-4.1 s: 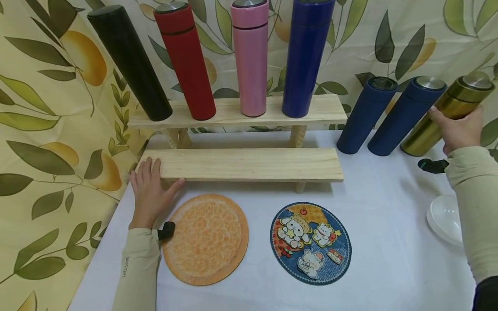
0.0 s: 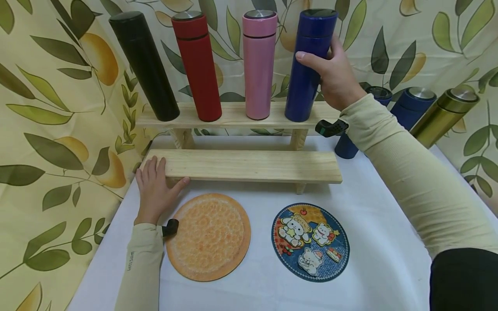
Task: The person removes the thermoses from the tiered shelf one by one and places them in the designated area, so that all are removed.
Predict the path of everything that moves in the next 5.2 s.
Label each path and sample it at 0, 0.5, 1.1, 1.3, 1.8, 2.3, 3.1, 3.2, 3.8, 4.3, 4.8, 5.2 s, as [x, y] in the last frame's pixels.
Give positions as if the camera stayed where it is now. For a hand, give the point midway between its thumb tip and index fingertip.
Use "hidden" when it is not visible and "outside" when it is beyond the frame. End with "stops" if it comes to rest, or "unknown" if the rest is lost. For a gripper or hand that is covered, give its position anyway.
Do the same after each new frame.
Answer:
glossy royal blue thermos: [308, 65] [310, 66] [326, 67] [344, 60] [381, 62] [409, 69] [398, 103] [395, 107] [385, 128] [380, 137] [379, 142] [380, 144]
right hand: [316, 42] [311, 53] [328, 55] [345, 50] [382, 50] [406, 59] [398, 87] [395, 91] [386, 110] [383, 120] [383, 125] [384, 128]

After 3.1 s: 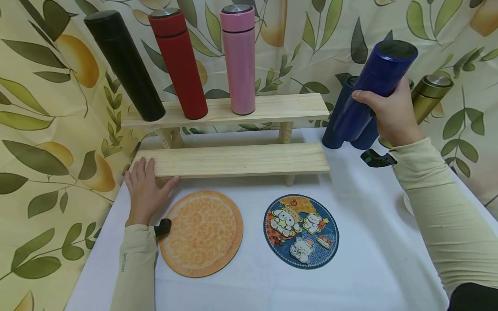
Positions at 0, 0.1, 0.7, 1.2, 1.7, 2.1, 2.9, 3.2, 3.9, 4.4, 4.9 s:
glossy royal blue thermos: [372, 92] [369, 96] [361, 117] [358, 126] [357, 131] [358, 132] [356, 134] [353, 131] stops
right hand: [376, 77] [373, 81] [366, 100] [364, 111] [365, 115] [366, 118] [366, 121] [374, 116] [372, 99] [329, 103] [285, 98]

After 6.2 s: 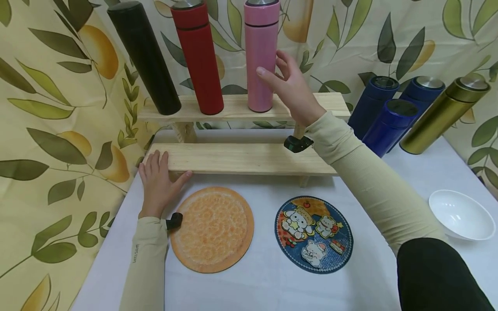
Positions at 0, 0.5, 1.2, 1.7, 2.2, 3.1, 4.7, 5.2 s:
pink thermos: [261, 56] [260, 56] [262, 55] [262, 57] [275, 49] [360, 32] hidden hidden
right hand: [276, 59] [266, 50] [264, 56] [264, 58] [274, 52] [358, 23] unknown

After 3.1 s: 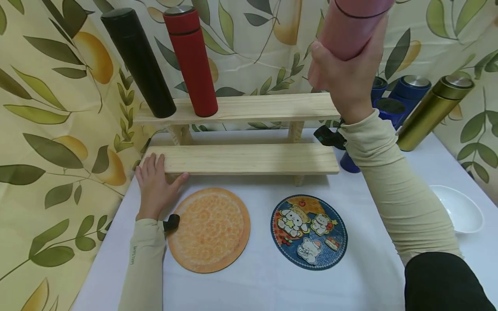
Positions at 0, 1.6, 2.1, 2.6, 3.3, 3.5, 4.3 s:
pink thermos: [345, 35] hidden hidden hidden [427, 123] [422, 128] [411, 136]

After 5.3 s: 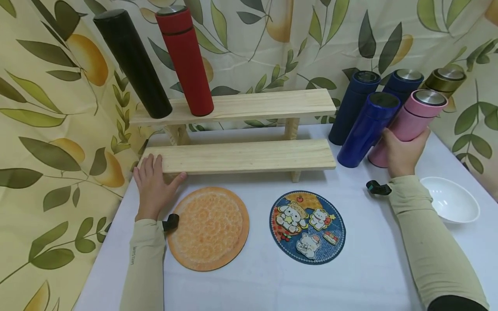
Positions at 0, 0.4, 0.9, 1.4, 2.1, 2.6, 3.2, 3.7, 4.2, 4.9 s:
right hand: [407, 124] [423, 114] [457, 82] [460, 70] [400, 63] [355, 65] [310, 69] [279, 71] [249, 70] [226, 67]

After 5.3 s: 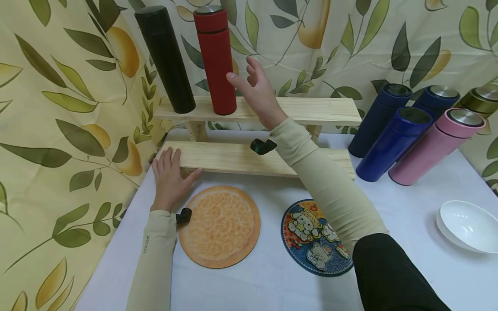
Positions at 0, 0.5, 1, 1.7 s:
right hand: [247, 66] [229, 60] [220, 50] [220, 54]

